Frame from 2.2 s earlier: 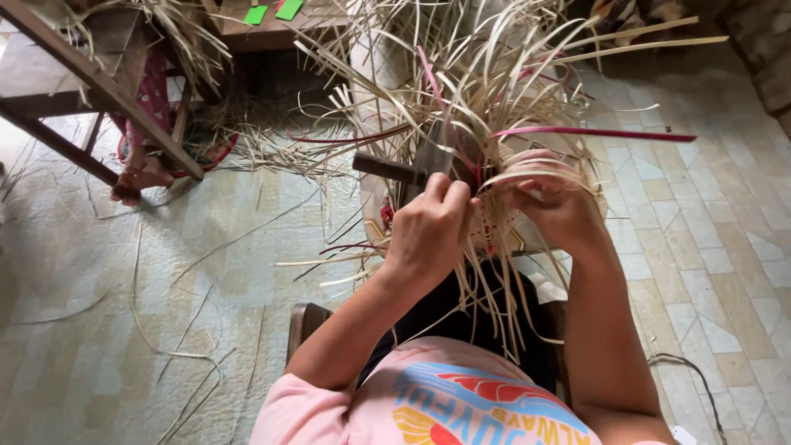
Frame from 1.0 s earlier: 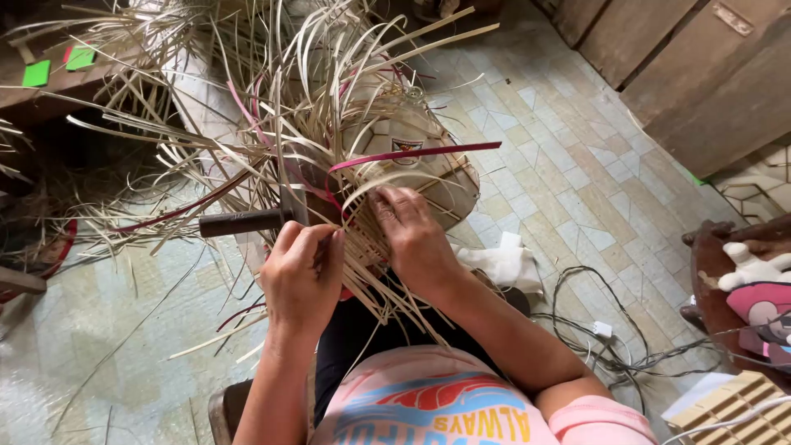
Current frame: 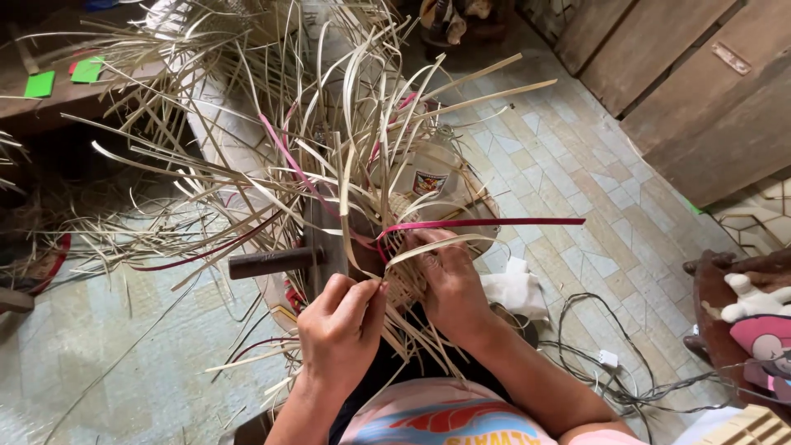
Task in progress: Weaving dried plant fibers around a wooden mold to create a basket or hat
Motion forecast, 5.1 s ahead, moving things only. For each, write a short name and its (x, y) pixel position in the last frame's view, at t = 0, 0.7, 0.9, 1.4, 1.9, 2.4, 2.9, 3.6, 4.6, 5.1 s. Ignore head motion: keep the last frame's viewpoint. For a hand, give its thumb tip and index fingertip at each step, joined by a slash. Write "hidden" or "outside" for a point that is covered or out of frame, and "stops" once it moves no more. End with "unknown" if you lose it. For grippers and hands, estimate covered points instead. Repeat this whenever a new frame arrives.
partly woven straw basket on wooden mold: (368, 245) (370, 245) (369, 247) (371, 245) (374, 248) (367, 255) (355, 251) (353, 252) (364, 253) (362, 252)
bunch of pale dried fiber strips: (435, 245) (435, 245) (435, 245) (435, 245) (446, 253) (429, 239) (378, 210) (371, 210) (444, 398) (406, 296)
left hand: (381, 284)/(377, 285) (382, 285)/(378, 287) (382, 285)/(378, 287) (385, 286)/(381, 286) (382, 292)/(382, 280) (367, 290)/(371, 289) (366, 289)/(354, 280) (366, 289)/(347, 270) (371, 286)/(338, 263) (374, 286)/(340, 258)
right hand: (420, 268)/(406, 237) (413, 279)/(410, 237) (421, 279)/(410, 237) (422, 279)/(416, 239) (403, 290)/(390, 275) (388, 278)/(387, 272) (362, 283)/(362, 281) (350, 274)/(360, 271) (422, 383)/(424, 372) (390, 307)/(393, 298)

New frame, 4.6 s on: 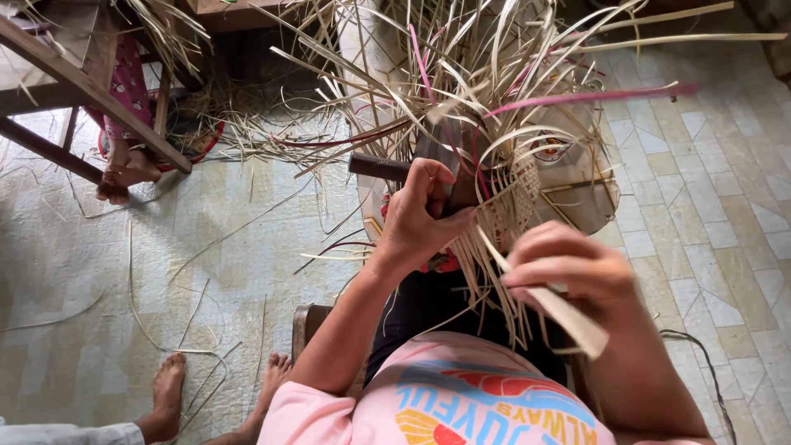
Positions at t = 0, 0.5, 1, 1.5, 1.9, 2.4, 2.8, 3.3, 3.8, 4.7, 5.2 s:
long magenta fiber strip: (583, 96) (583, 96) (583, 96) (583, 96) (583, 96) (583, 96) (583, 96) (583, 96) (598, 115) (647, 234) (575, 214)
bunch of pale dried fiber strips: (538, 294) (514, 218) (530, 130) (518, 147) (493, 232) (550, 198) (567, 184) (546, 145) (522, 157) (574, 228) (571, 199)
left hand: (471, 213)/(449, 181) (474, 214)/(452, 177) (472, 213)/(451, 169) (472, 212)/(457, 158) (474, 212)/(462, 158) (481, 207)/(451, 152) (479, 212)/(453, 148) (479, 213)/(454, 150) (480, 207)/(456, 150) (484, 198)/(451, 148) (490, 203)/(456, 151)
right hand: (501, 301)/(507, 292) (484, 237)/(489, 230) (470, 186)/(474, 200) (483, 188)/(476, 172) (471, 179)/(465, 181) (562, 217)/(580, 223) (503, 231)/(503, 231) (485, 187)/(475, 190) (487, 187)/(488, 174) (548, 245)/(555, 232) (514, 222)/(510, 220)

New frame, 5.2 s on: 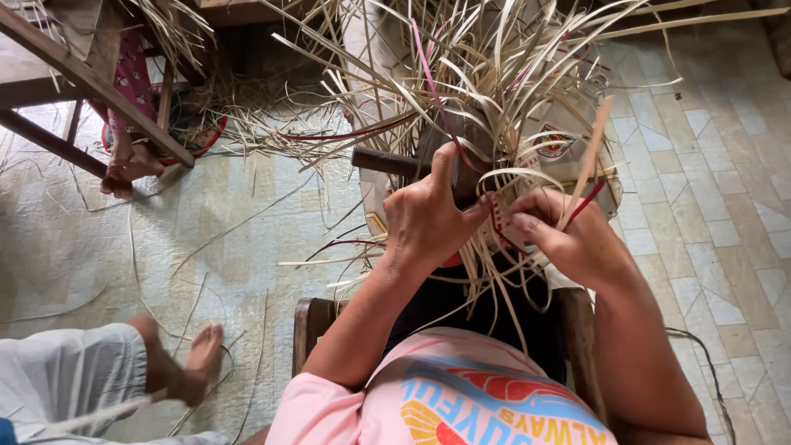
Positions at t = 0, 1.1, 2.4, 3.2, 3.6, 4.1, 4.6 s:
long magenta fiber strip: (575, 213) (519, 220) (561, 217) (561, 195) (555, 202) (558, 182) (562, 161)
bunch of pale dried fiber strips: (571, 198) (528, 151) (553, 191) (556, 177) (558, 181) (552, 149) (545, 146)
left hand: (490, 201)/(457, 149) (492, 204)/(464, 154) (508, 193)/(491, 125) (501, 194)/(487, 137) stops
right hand: (514, 221)/(510, 218) (493, 176)/(501, 170) (515, 218)/(523, 206) (512, 209)/(520, 208) (506, 214)/(507, 206) (502, 174)/(503, 183) (511, 173)/(520, 189)

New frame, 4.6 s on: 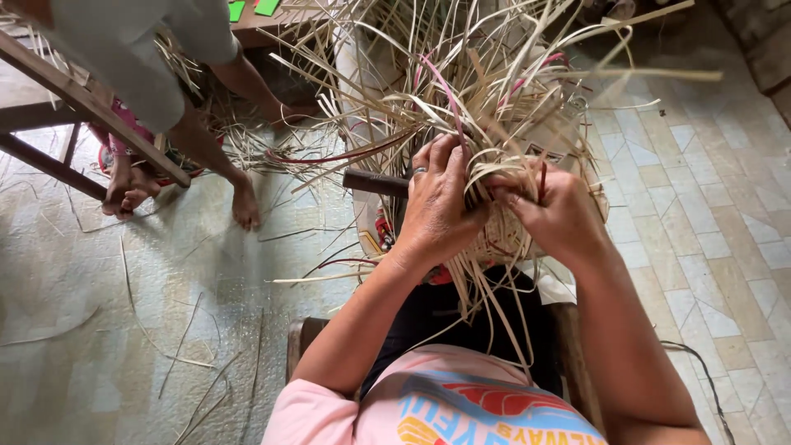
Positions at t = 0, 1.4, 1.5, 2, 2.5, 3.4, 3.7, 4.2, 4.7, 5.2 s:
long magenta fiber strip: (541, 180) (578, 204) (579, 199) (557, 183) (584, 174) hidden hidden (593, 237) (557, 215) (578, 168)
bunch of pale dried fiber strips: (525, 167) (562, 206) (570, 201) (550, 185) (563, 188) (543, 173) (538, 152) (580, 227) (560, 197) (568, 172)
left hand: (487, 212)/(473, 157) (490, 212)/(485, 157) (490, 210)/(484, 159) (488, 207)/(484, 163) (487, 204)/(483, 165) (490, 204)/(489, 162) (491, 203)/(487, 154) (496, 208)/(482, 163) (490, 205)/(480, 154) (493, 204)/(487, 155)
right hand: (494, 193)/(503, 207) (503, 231)/(514, 230) (512, 232)/(516, 237) (499, 217)/(509, 225) (507, 206)/(513, 217) (510, 199)/(506, 197) (511, 189)/(513, 186) (514, 245)/(523, 224) (506, 226)/(519, 228) (513, 193)/(512, 193)

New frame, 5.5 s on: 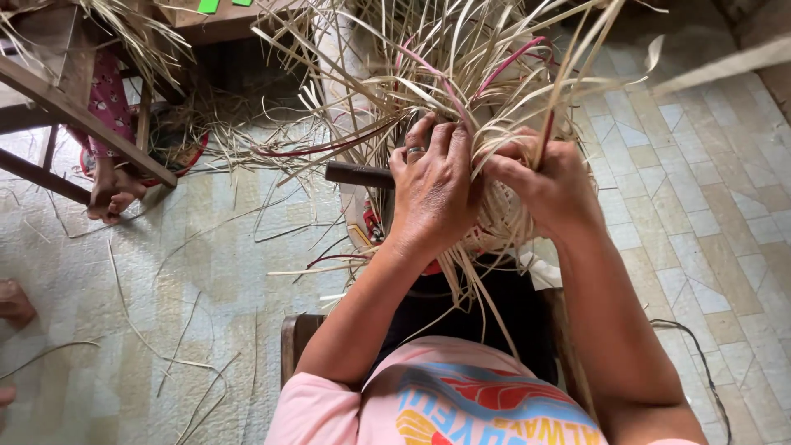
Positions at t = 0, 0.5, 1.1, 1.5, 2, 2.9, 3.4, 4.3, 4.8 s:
partly woven straw basket on wooden mold: (457, 185) (457, 182) (457, 183) (460, 183) (458, 180) (459, 188) (449, 190) (451, 178) (444, 177)
long magenta fiber strip: (546, 133) (546, 155) (548, 143) (549, 134) (550, 124) hidden hidden hidden hidden
bunch of pale dried fiber strips: (539, 136) (541, 137) (581, 152) (556, 163) (544, 132) (504, 90) (352, 101) (445, 105) (445, 105)
left hand: (484, 179)/(465, 133) (479, 183)/(466, 144) (481, 190)/(465, 142) (481, 186)/(467, 142) (486, 186)/(469, 144) (514, 143)/(508, 132) (299, 54)/(319, 84) (440, 228)/(431, 226) (305, 244)/(302, 245)
right hand: (481, 165)/(488, 167) (486, 169)/(495, 153) (519, 176)/(525, 151) (494, 204)/(501, 203) (508, 171)/(509, 183) (481, 244)/(512, 189) (564, 231)/(558, 215) (481, 215)/(489, 176) (487, 211)/(491, 177)

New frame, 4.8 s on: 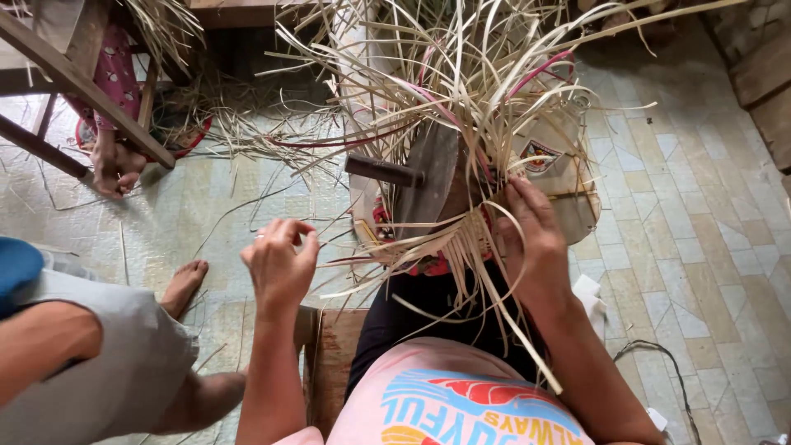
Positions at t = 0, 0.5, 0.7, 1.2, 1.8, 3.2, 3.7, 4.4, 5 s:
partly woven straw basket on wooden mold: (457, 183) (460, 185) (459, 183) (455, 182) (465, 182) (471, 181) (471, 184) (473, 189) (456, 185)
long magenta fiber strip: hidden hidden hidden hidden (553, 313) (553, 313) (553, 313) (456, 244) (416, 268)
bunch of pale dried fiber strips: (470, 109) (470, 109) (481, 128) (441, 103) (441, 103) (510, 157) (512, 158) (434, 114) (435, 105)
left hand: (314, 236)/(311, 237) (494, 202)/(509, 208) (474, 183)/(489, 185) (300, 9)/outside (483, 222)/(450, 225) (502, 195)/(497, 186) (498, 193)/(497, 183) (444, 94)/(401, 91) (511, 319)/(534, 314)
right hand: (500, 219)/(507, 186) (477, 204)/(479, 206) (479, 206)/(481, 199) (482, 198)/(477, 196) (532, 142)/(527, 137) (516, 182)/(514, 179) (527, 168)/(529, 168) (365, 378)/(355, 358) (488, 190)/(486, 182)

